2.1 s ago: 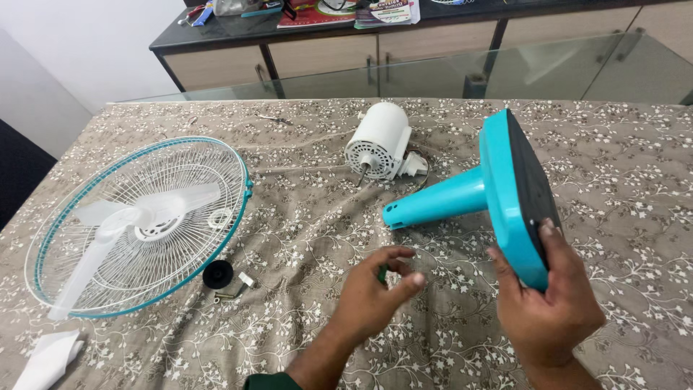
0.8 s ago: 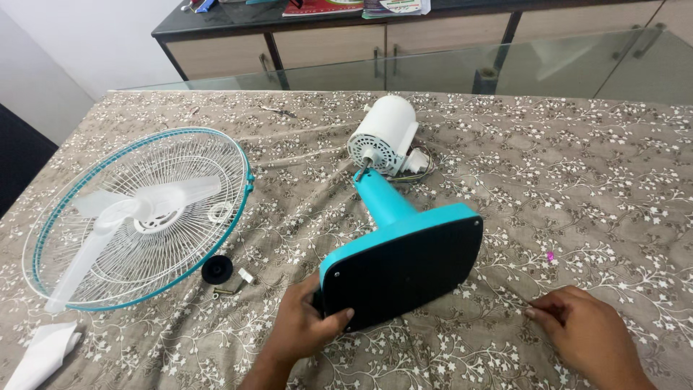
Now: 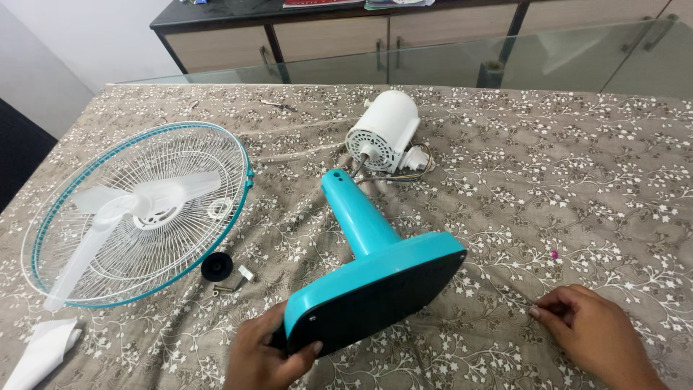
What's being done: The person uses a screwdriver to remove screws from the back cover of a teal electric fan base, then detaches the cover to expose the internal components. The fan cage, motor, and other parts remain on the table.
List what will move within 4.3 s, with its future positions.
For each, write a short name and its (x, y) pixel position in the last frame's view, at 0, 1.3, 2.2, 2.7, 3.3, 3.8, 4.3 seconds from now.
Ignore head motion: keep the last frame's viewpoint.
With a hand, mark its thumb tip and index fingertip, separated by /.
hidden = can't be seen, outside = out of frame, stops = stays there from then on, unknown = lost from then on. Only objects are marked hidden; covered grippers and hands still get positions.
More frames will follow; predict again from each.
teal fan base with black cover: (374, 284) (320, 217) stops
green-handled screwdriver: hidden (243, 273) (324, 336) (335, 323) (333, 327) (395, 302) (386, 316)
left hand: (313, 349)/(307, 305) (268, 263)/(255, 244) (339, 332)/(344, 339) (332, 312)/(341, 326) (235, 292)/(254, 292) (209, 308)/(198, 296) (297, 315)/(299, 301)
right hand: (531, 314)/(544, 314) (570, 306)/(576, 297) (378, 329)/(380, 318) (348, 333)/(353, 308) (352, 350)/(340, 324) (387, 319)/(381, 310) (375, 337)/(365, 315)

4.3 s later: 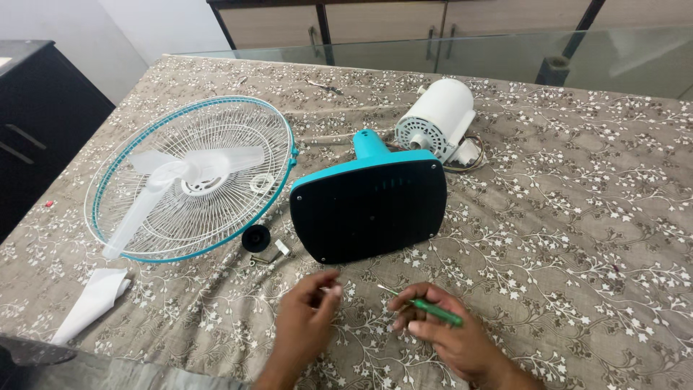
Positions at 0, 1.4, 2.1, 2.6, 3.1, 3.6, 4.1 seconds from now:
green-handled screwdriver: (427, 308) (445, 267) (445, 263) (446, 262) (444, 261) (441, 257) (451, 259)
left hand: (336, 294)/(338, 282) (403, 198)/(382, 159) (405, 198)/(382, 160) (405, 196)/(383, 160) (417, 192)/(386, 157) (407, 177)/(374, 152) (405, 177)/(371, 150)
right hand: (413, 326)/(405, 303) (444, 272)/(440, 276) (445, 271)/(443, 277) (448, 269)/(443, 276) (451, 263)/(441, 267) (442, 261)/(439, 264) (445, 255)/(451, 252)

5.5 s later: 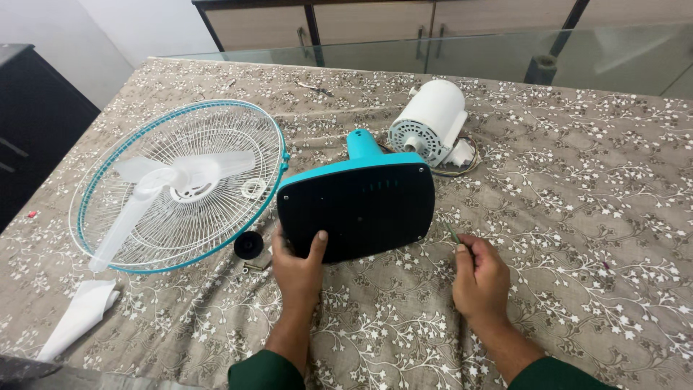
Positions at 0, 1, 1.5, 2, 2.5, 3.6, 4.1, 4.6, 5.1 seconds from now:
green-handled screwdriver: (458, 241) (443, 276) (445, 258) (446, 255) (448, 250) (495, 267) stops
left hand: (326, 232)/(295, 221) (333, 236)/(312, 227) (333, 237)/(316, 228) (332, 237)/(315, 227) stops
right hand: (459, 246)/(460, 238) (449, 266)/(428, 267) (445, 259)/(444, 259) (447, 257)/(451, 257) (449, 253)/(454, 245) (420, 238)/(433, 240) (425, 242)/(431, 238) (423, 236)/(433, 239) (425, 243)/(433, 235)

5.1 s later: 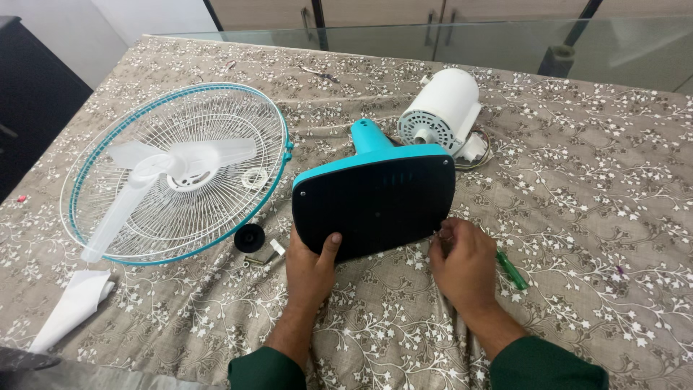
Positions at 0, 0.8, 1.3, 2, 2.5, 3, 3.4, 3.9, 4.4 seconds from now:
small silver screw: (437, 231) (437, 233) (435, 233) (435, 234) (436, 234) (435, 244) (399, 273) hidden hidden
left hand: (340, 231)/(318, 215) (340, 231)/(320, 217) (340, 231)/(318, 218) (340, 232)/(318, 220) (341, 232)/(318, 218) (333, 235)/(291, 217) (379, 276)/(374, 268) (349, 285)/(343, 282) (244, 282)/(233, 275)
right hand: (434, 239)/(443, 231) (432, 239)/(445, 238) (433, 236)/(442, 235) (431, 238)/(441, 236) (434, 239)/(443, 241) (433, 246)/(440, 248) (400, 277)/(408, 270) (423, 284)/(434, 266) (499, 269)/(516, 266)

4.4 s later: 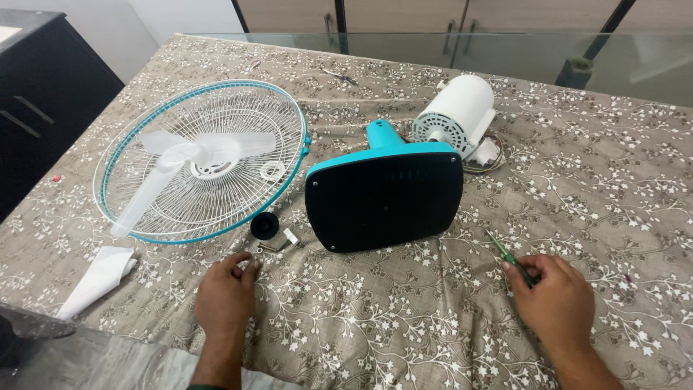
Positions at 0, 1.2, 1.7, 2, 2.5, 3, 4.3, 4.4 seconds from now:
teal fan base with black cover: (384, 193) (412, 192) stops
green-handled screwdriver: (515, 263) (424, 287) (403, 293) (402, 292) (403, 291) (406, 287) (409, 281) (408, 280)
left hand: (258, 266)/(247, 259) (385, 245)/(374, 238) (383, 247)/(371, 245) (384, 248)/(370, 244) (385, 246)/(371, 244) (384, 247)/(376, 242) (387, 249)/(377, 247) (386, 250)/(377, 249)
right hand: (506, 270)/(523, 269) (427, 296)/(423, 292) (409, 303)/(400, 304) (406, 300)/(396, 303) (407, 299)/(400, 303) (408, 284)/(407, 299) (410, 287)/(413, 288) (412, 288)/(414, 287)

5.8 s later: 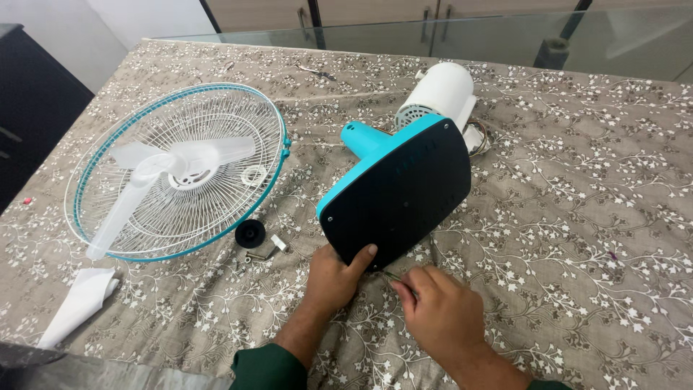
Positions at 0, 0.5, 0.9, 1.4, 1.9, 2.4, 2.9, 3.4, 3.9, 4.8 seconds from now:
green-handled screwdriver: (403, 283) (406, 286) (399, 282) (395, 281) (406, 284) (387, 275) (377, 279) (382, 282) stops
right hand: (395, 286)/(410, 284) (396, 288)/(412, 281) (399, 287)/(407, 288) (395, 287)/(402, 284) (398, 287)/(407, 277) (380, 278)/(387, 265) (373, 283)/(388, 272) (382, 282)/(389, 266) (379, 283)/(390, 275) (381, 282)/(392, 276)

